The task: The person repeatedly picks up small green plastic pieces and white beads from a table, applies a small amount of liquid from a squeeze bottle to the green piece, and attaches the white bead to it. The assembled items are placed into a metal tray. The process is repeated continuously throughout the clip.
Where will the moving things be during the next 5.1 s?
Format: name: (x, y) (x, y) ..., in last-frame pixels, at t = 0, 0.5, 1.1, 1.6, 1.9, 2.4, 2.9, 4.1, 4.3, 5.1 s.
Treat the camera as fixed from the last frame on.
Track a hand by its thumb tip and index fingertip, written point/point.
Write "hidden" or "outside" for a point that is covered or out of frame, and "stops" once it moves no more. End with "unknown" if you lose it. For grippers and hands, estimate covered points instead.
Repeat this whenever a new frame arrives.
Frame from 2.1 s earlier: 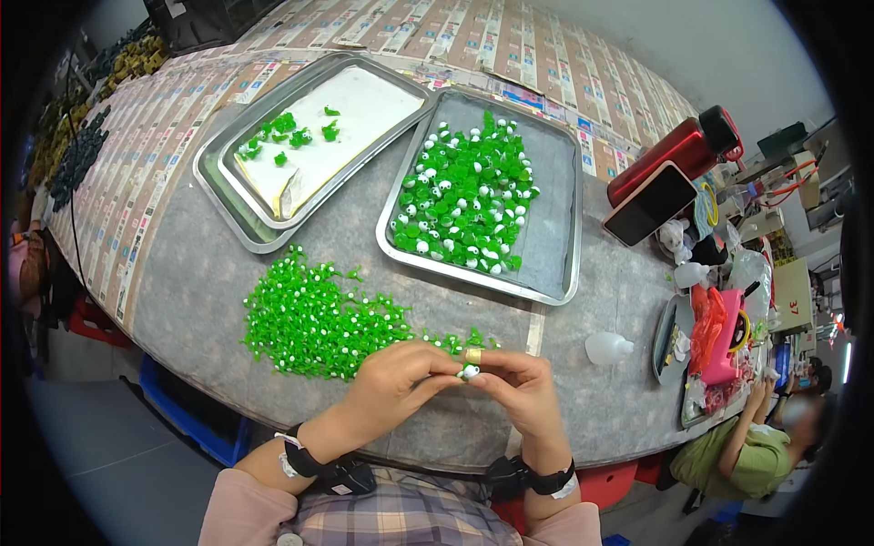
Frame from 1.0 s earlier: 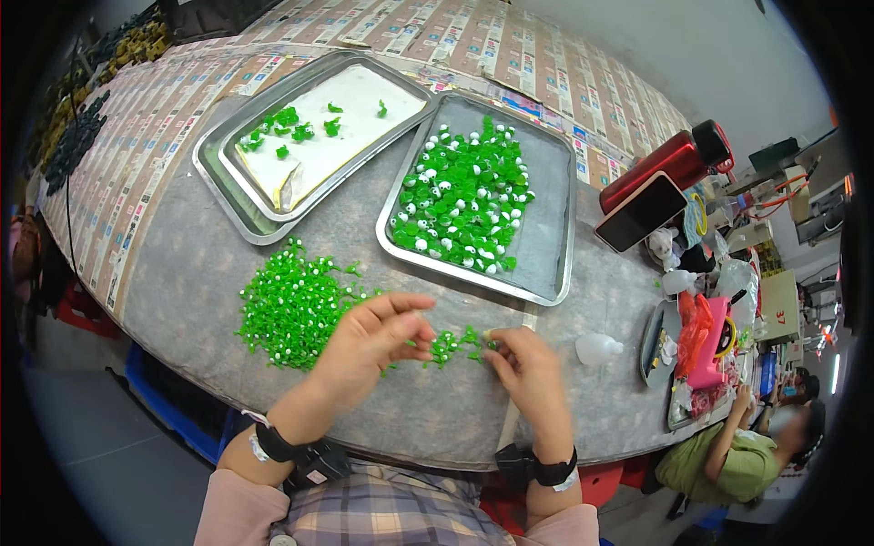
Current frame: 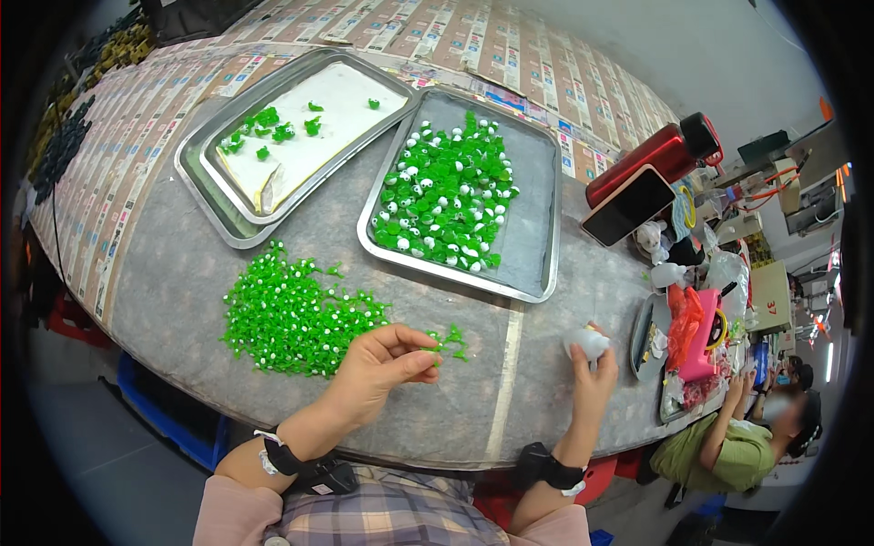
translucent squeeze bottle: (587, 344) (561, 383) (523, 383) (546, 388) (538, 389) (607, 332) (587, 342) stops
white bead with green plastic parts: hidden hidden hidden hidden hidden hidden hidden (449, 358) (451, 365) (338, 187)
left hand: (426, 356)/(430, 347) (422, 351)/(430, 345) (424, 353)/(427, 350) (424, 355)/(427, 352) (425, 361)/(428, 348) (420, 355)/(422, 342) (418, 350)/(421, 342) (430, 360)/(432, 352) (434, 371)/(433, 361) (280, 189)/(293, 174)
right hand: (574, 348)/(598, 329) (557, 413)/(588, 362) (506, 404)/(550, 365) (548, 407)/(569, 372) (538, 408)/(561, 371) (605, 335)/(619, 320) (592, 316)/(608, 297) (454, 368)/(458, 348) (458, 368)/(456, 345) (474, 359)/(478, 348)

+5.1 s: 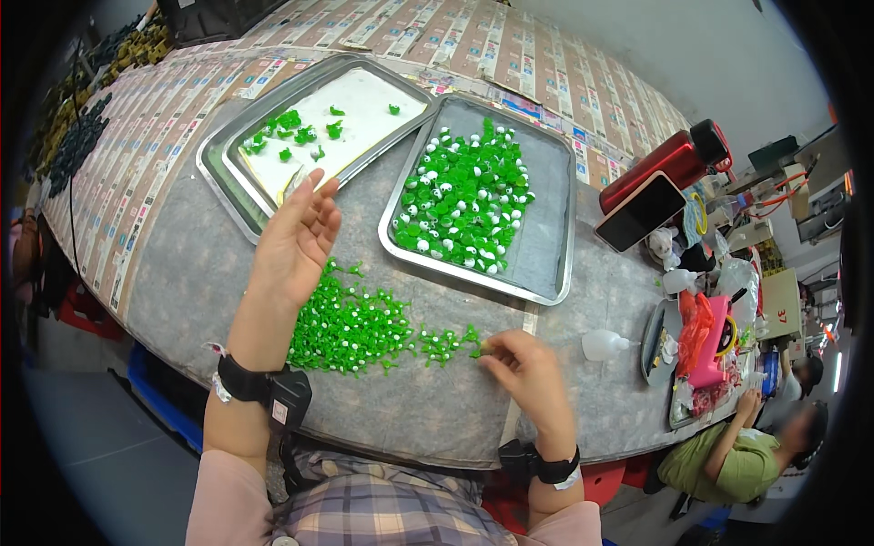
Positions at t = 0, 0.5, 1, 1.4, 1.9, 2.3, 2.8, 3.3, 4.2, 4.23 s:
translucent squeeze bottle: (602, 345) (602, 345) (602, 345) (619, 360) (560, 391) (540, 383) (548, 377) (552, 388) (597, 341) (597, 341)
white bead with green plastic parts: (365, 189) (320, 108) stops
small green plastic piece: (475, 352) (472, 388) (438, 347) (451, 363) (452, 358) (453, 359) (453, 357) (452, 357) (437, 319) (437, 319)
left hand: (309, 188)/(320, 174) (468, 393)/(479, 375) (432, 348)/(437, 341) (439, 357)/(451, 352) (438, 352)/(445, 349) (441, 352)/(447, 353) (441, 352)/(445, 354) (443, 361)/(442, 350) (428, 321)/(428, 314) (428, 321)/(428, 313)
right hand: (491, 359)/(495, 349) (486, 382)/(492, 365) (628, 354)/(656, 343) (610, 370)/(623, 342) (552, 420)/(587, 376) (514, 412)/(564, 369) (544, 402)/(575, 364) (545, 410)/(569, 373) (632, 333)/(656, 319) (611, 322)/(629, 308)

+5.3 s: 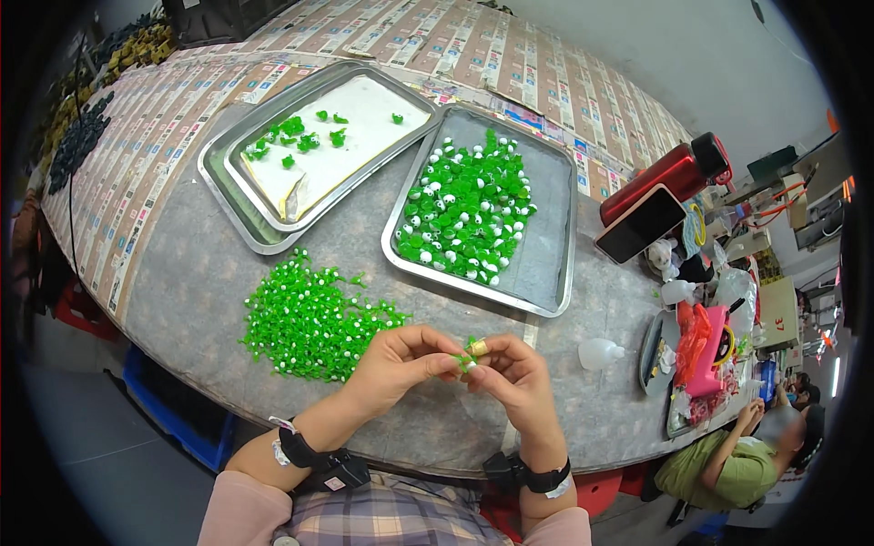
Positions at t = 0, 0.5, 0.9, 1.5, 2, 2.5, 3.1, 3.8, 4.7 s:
small green plastic piece: (460, 360) (458, 352) (457, 356) (462, 361) (466, 373) (465, 378) hidden hidden hidden
white bead with green plastic parts: (471, 364) (482, 357) (468, 360) (472, 364) (475, 372) (473, 376) (319, 181) hidden hidden
small green plastic piece: hidden hidden hidden hidden hidden hidden (473, 347) (474, 366) (446, 370)
left hand: (451, 359)/(455, 353) (445, 353)/(450, 347) (447, 355)/(452, 349) (450, 364)/(453, 357) (458, 377)/(459, 367) (459, 383)/(458, 373) (318, 208)/(315, 186) (450, 390)/(467, 372) (435, 369)/(442, 360)
right hand: (473, 372)/(474, 350) (487, 368)/(489, 346) (478, 366)/(477, 346) (479, 371)/(481, 352) (485, 375)/(477, 355) (481, 377)/(472, 363) (503, 354)/(509, 342) (483, 376)/(488, 370) (584, 357)/(605, 339)

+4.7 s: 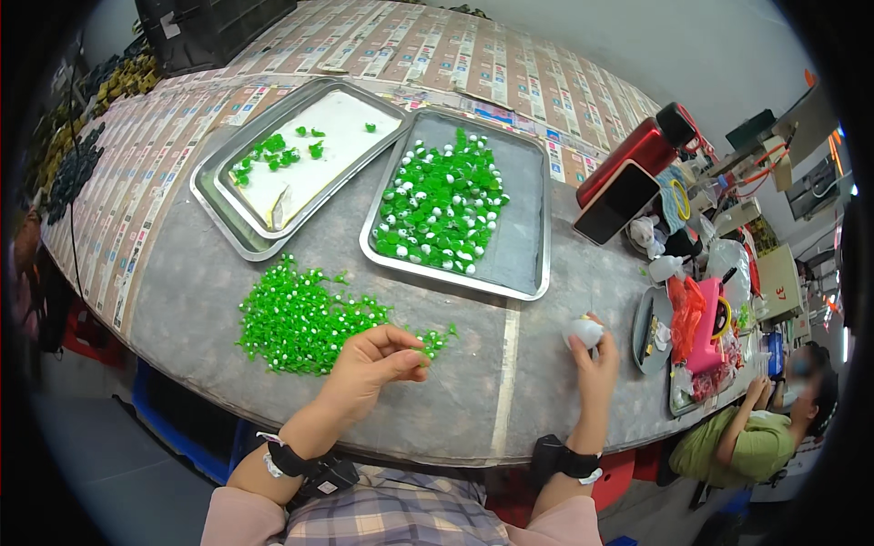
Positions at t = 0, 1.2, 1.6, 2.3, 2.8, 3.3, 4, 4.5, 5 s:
translucent squeeze bottle: (586, 332) (518, 355) (523, 351) (521, 353) (608, 312) (579, 319) stops
small green plastic piece: (425, 354) (426, 342) (425, 339) (426, 341) (420, 335) (415, 323) (431, 343) stops
white bead with green plastic parts: hidden hidden hidden hidden hidden hidden (454, 325) (450, 353) (447, 352)
left hand: (414, 354)/(421, 345) (416, 341)/(422, 340) (415, 339)/(422, 340) (420, 348)/(419, 338) (411, 339)/(413, 331) (406, 326)/(408, 318) (423, 345)/(428, 339) stops
right hand: (571, 338)/(591, 319) (504, 376)/(538, 336) (515, 372)/(546, 336) (519, 367)/(543, 341) (601, 312)/(620, 297) (583, 301)/(599, 281) (457, 333)/(455, 313) (446, 363)/(446, 342) (446, 361)/(449, 340)

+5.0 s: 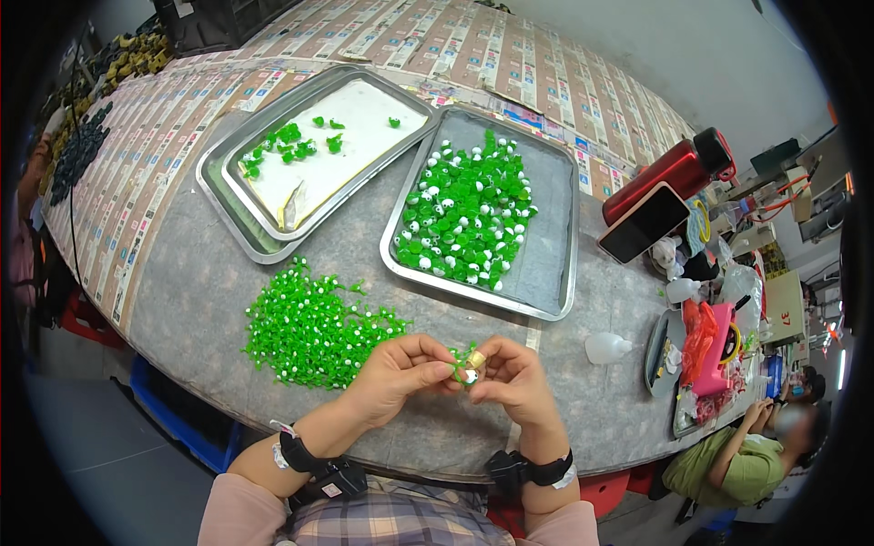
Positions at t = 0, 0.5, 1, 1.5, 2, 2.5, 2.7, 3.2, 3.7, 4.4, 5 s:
translucent squeeze bottle: (606, 348) (606, 348) (606, 348) (606, 348) (606, 348) (606, 348) (606, 348) (606, 348) (607, 346) (552, 393) (537, 389)
white bead with green plastic parts: (470, 375) (472, 376) (468, 364) (469, 368) (471, 376) (465, 369) (360, 212) hidden hidden hidden hidden
small green plastic piece: hidden hidden hidden hidden hidden hidden (472, 348) (478, 385) (454, 361) stops
left hand: (444, 367)/(450, 360) (449, 373)/(454, 366) (445, 362)/(448, 357) (447, 371)/(447, 363) (455, 383)/(454, 371) (446, 379)/(444, 370) (351, 229)/(341, 205) (468, 394)/(488, 376) (445, 361)/(457, 353) (435, 361)/(435, 358) (436, 359)/(437, 357)
right hand: (469, 385)/(473, 363) (480, 376)/(471, 363) (473, 371)/(478, 353) (476, 375)/(478, 358) (484, 378)/(476, 360) (494, 374)/(488, 356) (502, 353)/(505, 342) (483, 385)/(483, 385) (602, 353)/(630, 336) (541, 427)/(580, 372) (525, 411)/(561, 372)

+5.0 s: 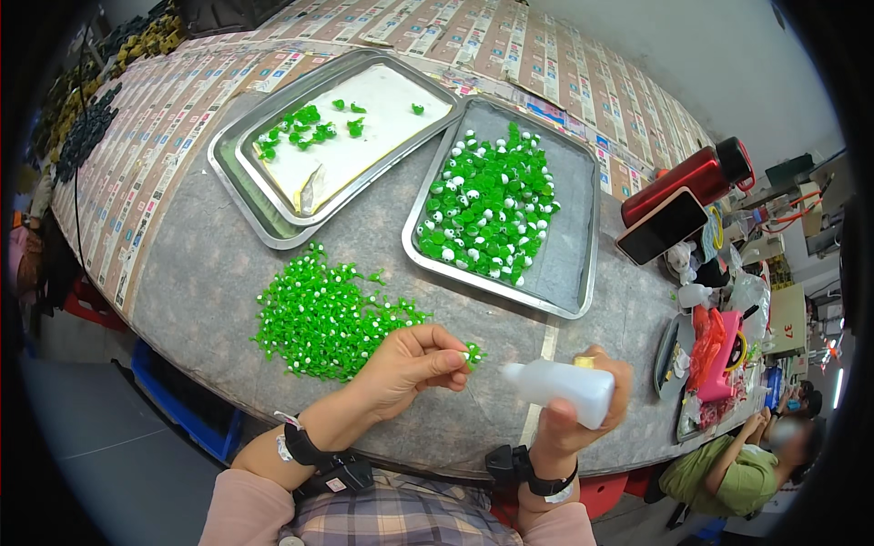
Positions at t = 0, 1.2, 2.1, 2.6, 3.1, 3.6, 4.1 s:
translucent squeeze bottle: (565, 389) (643, 374) (617, 361) stops
small green plastic piece: (467, 356) (466, 354) (463, 342) (475, 365) (478, 379) (471, 360) (479, 374)
white bead with green plastic parts: hidden hidden (522, 260) (498, 364) (487, 372) (482, 364) (489, 376)
left hand: (458, 354)/(458, 352) (457, 356)/(457, 346) (454, 345)/(455, 339) (462, 364)/(467, 355) (468, 380)/(471, 370) (464, 362)/(467, 357) (471, 383)/(474, 371)
right hand: (556, 412)/(586, 372) (647, 381)/(652, 359) (527, 263)/(530, 252) (507, 372)/(520, 335) (496, 378)/(490, 355) (490, 373)/(496, 355) (494, 380)/(487, 359)

